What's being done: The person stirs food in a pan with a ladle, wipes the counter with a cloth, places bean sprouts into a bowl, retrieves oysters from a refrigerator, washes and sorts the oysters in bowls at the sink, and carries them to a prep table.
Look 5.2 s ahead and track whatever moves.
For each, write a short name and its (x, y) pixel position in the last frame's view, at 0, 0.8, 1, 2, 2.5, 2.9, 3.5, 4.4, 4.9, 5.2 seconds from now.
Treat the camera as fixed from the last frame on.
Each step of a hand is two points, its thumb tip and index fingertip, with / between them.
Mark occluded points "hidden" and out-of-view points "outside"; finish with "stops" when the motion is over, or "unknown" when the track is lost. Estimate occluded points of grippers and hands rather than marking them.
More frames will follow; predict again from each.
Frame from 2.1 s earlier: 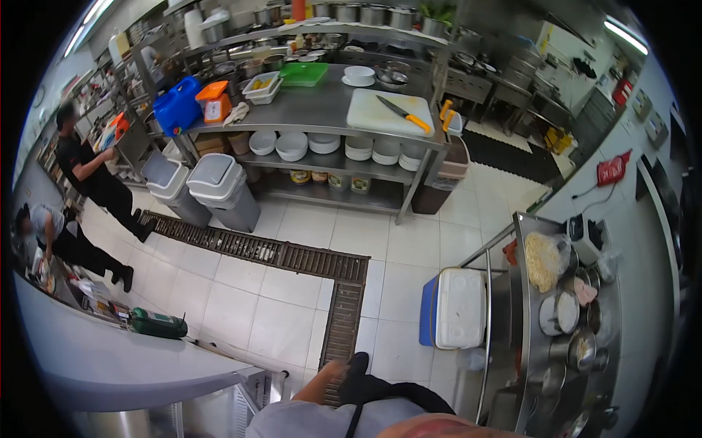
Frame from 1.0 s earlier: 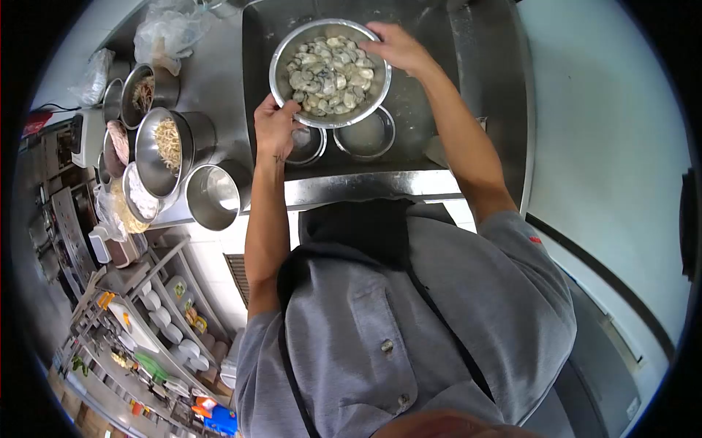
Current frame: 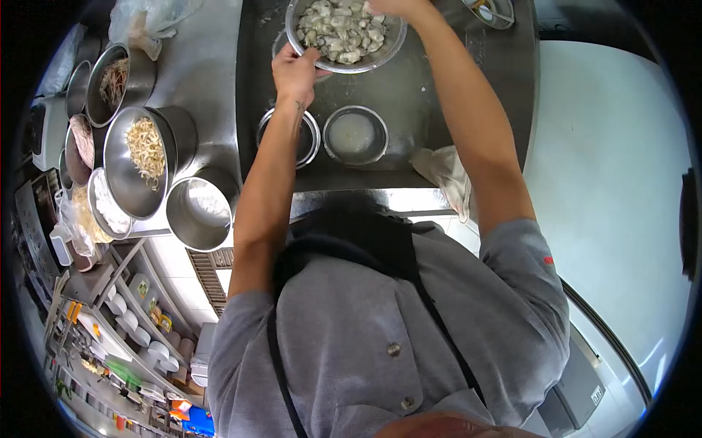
perforated steel colander: (346, 22) (349, 15) (364, 20) (341, 17) (332, 27) (332, 23) (331, 32) (266, 47) (275, 51) (268, 61)
left hand: (317, 50)/(318, 41) (325, 40)/(325, 30) (338, 42)/(338, 34) (318, 47)/(316, 36) (309, 58)/(306, 47) (308, 52)/(306, 41) (308, 60)/(307, 52) (247, 93)/(244, 81) (255, 98)/(248, 87) (251, 107)/(246, 96)
right hand: outside (363, 1)/outside (345, 25)/outside (324, 25)/(327, 7) outside (324, 29)/(327, 1) (352, 2)/outside (298, 96)/(301, 95) (323, 37)/(316, 40) (343, 45)/(345, 39)

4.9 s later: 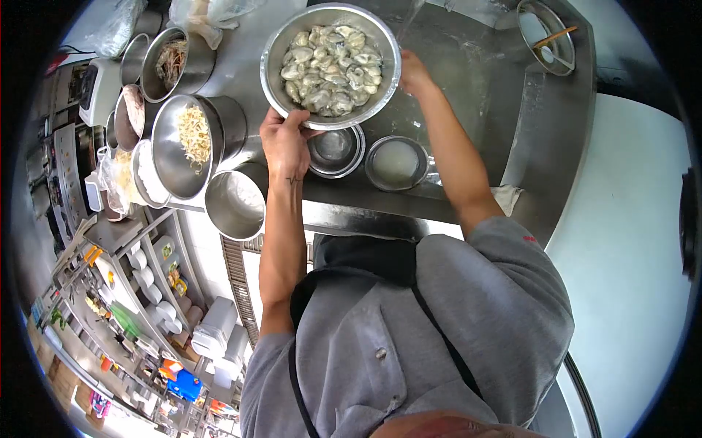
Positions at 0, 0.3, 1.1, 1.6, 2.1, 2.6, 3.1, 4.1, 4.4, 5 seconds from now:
perforated steel colander: (330, 67) (322, 76) (351, 77) (351, 70) (384, 39) (395, 49) (372, 71) (347, 117) (344, 118) (359, 127)
left hand: (305, 110)/(301, 98) (301, 118)/(297, 106) (322, 109)/(324, 97) (323, 105)/(323, 92) (356, 63)/(356, 53) (367, 73)/(368, 62) (343, 100)/(345, 87) (321, 159)/(320, 142) (321, 158)/(320, 140) (337, 154)/(337, 141)
right hand: (383, 56)/(376, 57) (401, 67)/(404, 62) (339, 92)/(326, 73) (385, 18)/(378, 15) (399, 9)/(393, 5) (386, 36)/(378, 24) outside outside (407, 36)/(403, 16) (360, 127)/(346, 102)

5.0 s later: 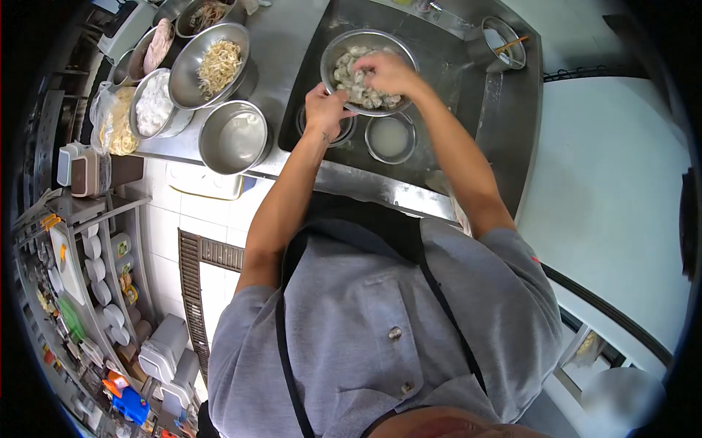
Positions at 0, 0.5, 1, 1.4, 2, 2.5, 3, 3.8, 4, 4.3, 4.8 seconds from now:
perforated steel colander: (370, 72) (370, 90) (373, 88) (369, 85) (372, 73) (367, 72) (360, 69) (350, 64) (351, 59) (331, 55) (326, 59)
left hand: (348, 91)/(348, 84) (350, 107)/(352, 99) (351, 103)/(355, 93) (346, 100)/(350, 93) (342, 93)/(346, 84) (338, 92)/(341, 83) (333, 90)/(336, 80) (324, 86)/(327, 77) (323, 83)/(327, 74) (309, 79)/(313, 70) (302, 84)/(305, 74)
right hand: (364, 83)/(356, 63) (362, 83)/(376, 69) (355, 75)/(357, 72) (371, 70)/(372, 69) (386, 61)/(396, 60) (456, 39)/(454, 55) (400, 70)/(395, 63) (454, 73)/(454, 57) (398, 62)/(407, 37) (342, 62)/(348, 29) (333, 46)/(329, 38)

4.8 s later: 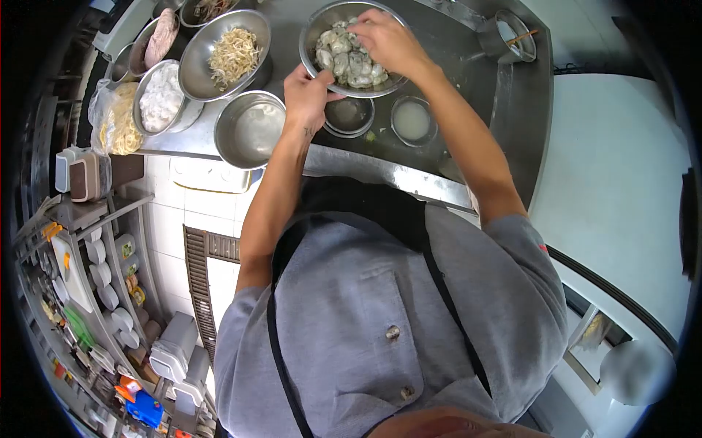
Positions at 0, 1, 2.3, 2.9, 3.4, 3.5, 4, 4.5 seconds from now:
perforated steel colander: (355, 49) (384, 64) (360, 50) (358, 50) (352, 42) (338, 35) (188, 34) (146, 56)
handful of shucked oysters: hidden hidden hidden hidden (373, 59) (361, 49) (227, 36) (223, 58)
left hand: (331, 74)/(333, 64) (356, 87)/(360, 75) (338, 73)/(341, 61) (337, 73)/(339, 62) (331, 69)/(333, 58) (316, 63)/(318, 51) (180, 71)/(177, 64) (144, 88)/(141, 83)
right hand: (362, 36)/(356, 27) (376, 80)/(401, 46) (373, 71)/(371, 67) (386, 63)/(387, 53) (356, 64)/(365, 24) (344, 62)/(354, 14) (217, 45)/(213, 28) (193, 43)/(193, 37)

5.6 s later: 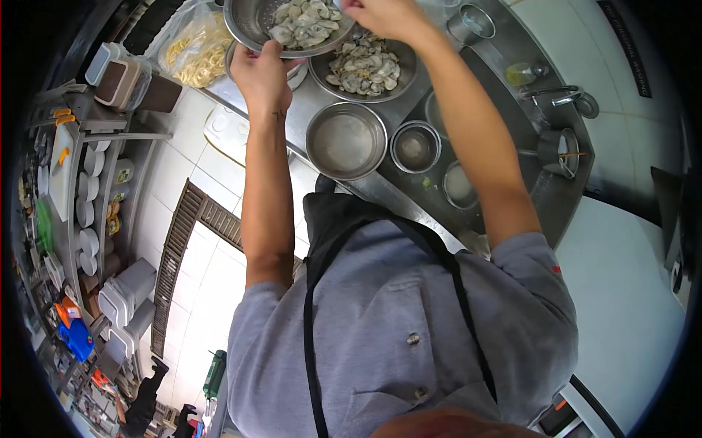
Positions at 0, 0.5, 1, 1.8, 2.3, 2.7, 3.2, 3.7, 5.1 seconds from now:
perforated steel colander: (291, 13) (304, 25) (298, 38) (273, 229) (269, 247) (274, 244) (264, 227) (270, 206) (525, 110)
small steel bowl: (416, 147) (416, 147) (416, 147) (416, 147) (416, 147) (416, 147) (428, 146) (474, 108) (491, 124)
small steel bowl: hidden hidden hidden hidden hidden hidden (461, 161) (505, 151) (573, 192)
left hand: (276, 41)/(275, 32) (290, 46)/(288, 39) (270, 75)/(267, 67) (272, 272)/(257, 262) (270, 289)/(256, 280) (271, 286)/(261, 278) (260, 271)/(251, 264) (260, 257)/(249, 248) (504, 111)/(506, 106)
right hand: (352, 12)/(354, 10) (341, 6)/(343, 9) (508, 78)/(506, 79) (526, 94)/(537, 89) (515, 113)/(529, 97) (510, 92)/(507, 91) (441, 151)/(448, 132) (486, 125)/(492, 113) (507, 134)/(509, 127)

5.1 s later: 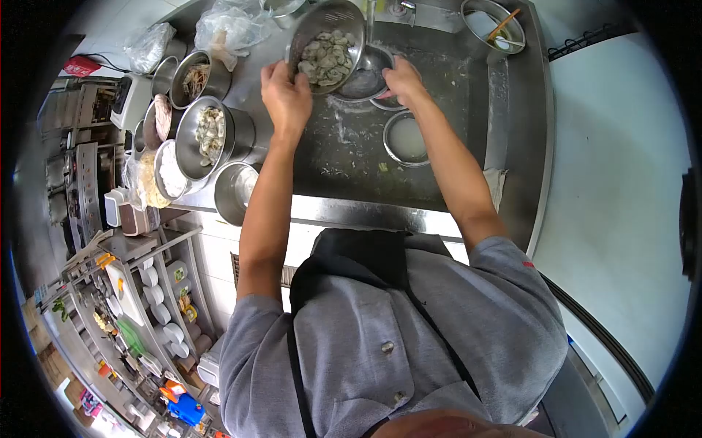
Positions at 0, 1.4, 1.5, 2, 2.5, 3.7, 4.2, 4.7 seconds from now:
perforated steel colander: (326, 46) (252, 70) (252, 70) (252, 70) (252, 70) hidden hidden hidden
small steel bowl: (362, 73) (402, 105) (407, 108) (422, 109) (419, 101) (391, 418) outside outside
left hand: (297, 75)/(295, 69) (337, 57)/(339, 54) (363, 34)/(366, 31) (411, 26)/(412, 28) (398, 31)/(403, 34) (413, 422)/(413, 421) outside outside
right hand: (383, 69)/(390, 57) (427, 114)/(426, 97) (431, 116)/(430, 100) (445, 120)/(442, 105) (442, 109)/(440, 93) (363, 426)/(364, 421) outside outside

